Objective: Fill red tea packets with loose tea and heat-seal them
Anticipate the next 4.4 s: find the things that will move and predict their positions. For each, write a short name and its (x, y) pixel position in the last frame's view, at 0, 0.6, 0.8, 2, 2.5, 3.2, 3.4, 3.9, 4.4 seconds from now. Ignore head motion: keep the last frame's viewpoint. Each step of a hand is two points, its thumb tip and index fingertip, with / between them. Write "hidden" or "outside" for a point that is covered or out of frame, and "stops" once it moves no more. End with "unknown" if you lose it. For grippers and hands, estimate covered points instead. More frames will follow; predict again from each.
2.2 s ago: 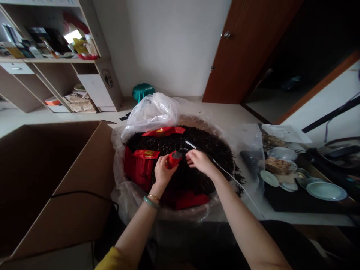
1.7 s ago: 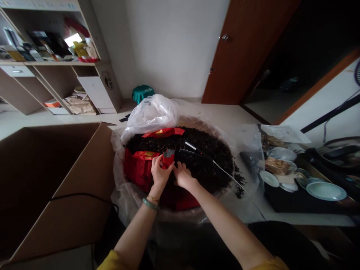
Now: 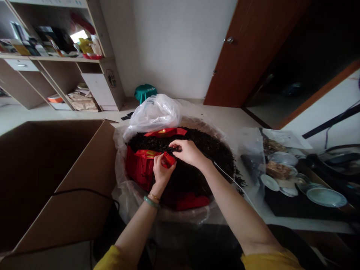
left hand: (174, 161)/(166, 154) (173, 163)/(166, 155) (172, 163)/(166, 155) (172, 165)/(168, 154) (176, 166)/(168, 156) (172, 165)/(170, 157) (174, 166)/(169, 156) (175, 166)/(168, 156) (179, 167)/(171, 155)
right hand: (174, 153)/(167, 147) (172, 162)/(163, 147) (173, 155)/(168, 154) (173, 167)/(171, 166) (177, 165)/(175, 164) (169, 169)/(171, 168) (172, 168)/(170, 161) (171, 166)/(170, 162) (172, 161)/(172, 162)

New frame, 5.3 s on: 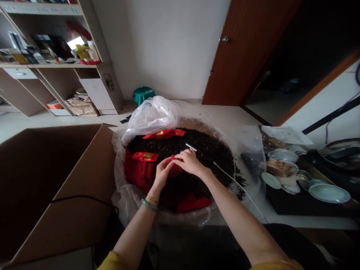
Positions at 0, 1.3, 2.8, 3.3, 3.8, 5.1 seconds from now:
red tea packet: (175, 167) (178, 168) (178, 171) (178, 175) (175, 171) (176, 175)
black corded handheld heat sealer: (199, 153) (199, 153) (199, 153) (199, 153) (194, 151) (180, 160)
left hand: (173, 161)/(174, 158) (183, 172)/(180, 166) (173, 162)/(174, 164) (176, 164)/(175, 165) (179, 166)/(178, 165) (181, 168)/(180, 168)
right hand: (173, 160)/(173, 160) (176, 169)/(174, 166) (178, 163)/(178, 158) (177, 163)/(177, 162) (185, 154)/(186, 146) (180, 164)/(176, 160)

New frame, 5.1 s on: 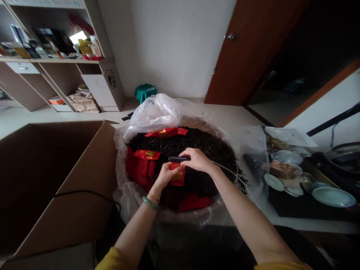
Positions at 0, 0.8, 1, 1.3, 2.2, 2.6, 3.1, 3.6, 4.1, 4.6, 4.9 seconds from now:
red tea packet: (178, 174) (178, 174) (178, 173) (176, 172) (175, 167) (170, 142) (148, 145) stops
black corded handheld heat sealer: (183, 159) (184, 157) (184, 157) (184, 156) (198, 148) stops
left hand: (183, 167)/(182, 167) (183, 166)/(181, 164) (180, 162)/(180, 161) (178, 161)/(178, 161) (170, 157)/(172, 155) (175, 158)/(171, 153) (173, 159)/(172, 157) (172, 159)/(171, 157) (178, 161)/(177, 157) (179, 163)/(180, 163) (178, 163)/(179, 161)
right hand: (182, 163)/(178, 158) (183, 162)/(179, 157) (182, 161)/(179, 156) (182, 161)/(178, 153) (177, 154)/(177, 155) (182, 136)/(180, 133) (173, 190)/(174, 188) (168, 192)/(168, 193) (185, 150)/(184, 152) (181, 154)/(173, 147) (181, 153)/(181, 153)

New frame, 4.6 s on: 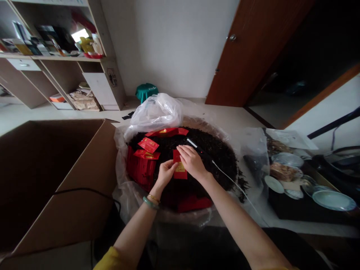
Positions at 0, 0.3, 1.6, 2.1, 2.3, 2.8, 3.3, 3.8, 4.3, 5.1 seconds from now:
red tea packet: (180, 166) (179, 166) (182, 160) (183, 159) (181, 160) (176, 161) (171, 160) stops
left hand: (180, 163)/(180, 163) (178, 163)/(179, 161) (180, 166)/(175, 155) (181, 164)/(181, 152) (181, 165)/(180, 153) (176, 165)/(174, 157) (173, 162)/(169, 154) stops
right hand: (182, 154)/(174, 147) (181, 153)/(181, 154) unknown

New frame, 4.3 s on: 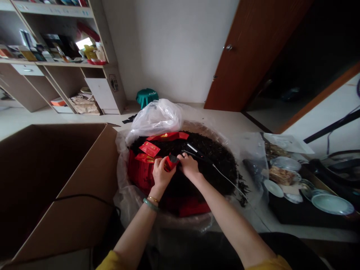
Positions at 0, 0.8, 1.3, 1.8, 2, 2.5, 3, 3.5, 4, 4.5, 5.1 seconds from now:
right hand: (181, 166)/(178, 159) (176, 159)/(173, 153) (179, 160)/(174, 154) (180, 158)/(171, 153) (179, 160)/(169, 152) (178, 168)/(173, 167) (183, 168)/(177, 166) (180, 172)/(176, 168) (177, 154)/(174, 151) (176, 152)/(170, 149) (177, 156)/(174, 155)

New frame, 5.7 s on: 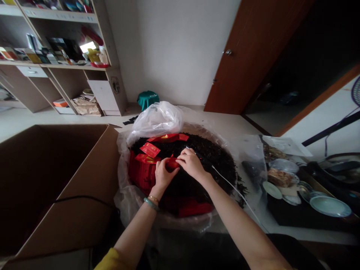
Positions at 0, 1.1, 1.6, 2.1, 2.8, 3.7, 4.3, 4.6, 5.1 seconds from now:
red tea packet: (172, 164) (181, 163) (182, 163) (179, 168) (178, 170) (175, 169) (176, 173) stops
black corded handheld heat sealer: (202, 157) (202, 157) (202, 157) (202, 157) (202, 157) (191, 151) (183, 159) stops
left hand: (176, 168)/(169, 159) (182, 174)/(179, 168) (183, 174)/(180, 168) (180, 162)/(177, 157) (183, 165)/(182, 162) (182, 165)/(180, 163) (183, 168)/(183, 166) stops
right hand: (177, 159)/(176, 161) (184, 153)/(186, 158) (185, 155)/(187, 148) (183, 159)/(183, 159) (178, 159)/(177, 159) (190, 156)/(188, 149) (184, 163)/(179, 159) stops

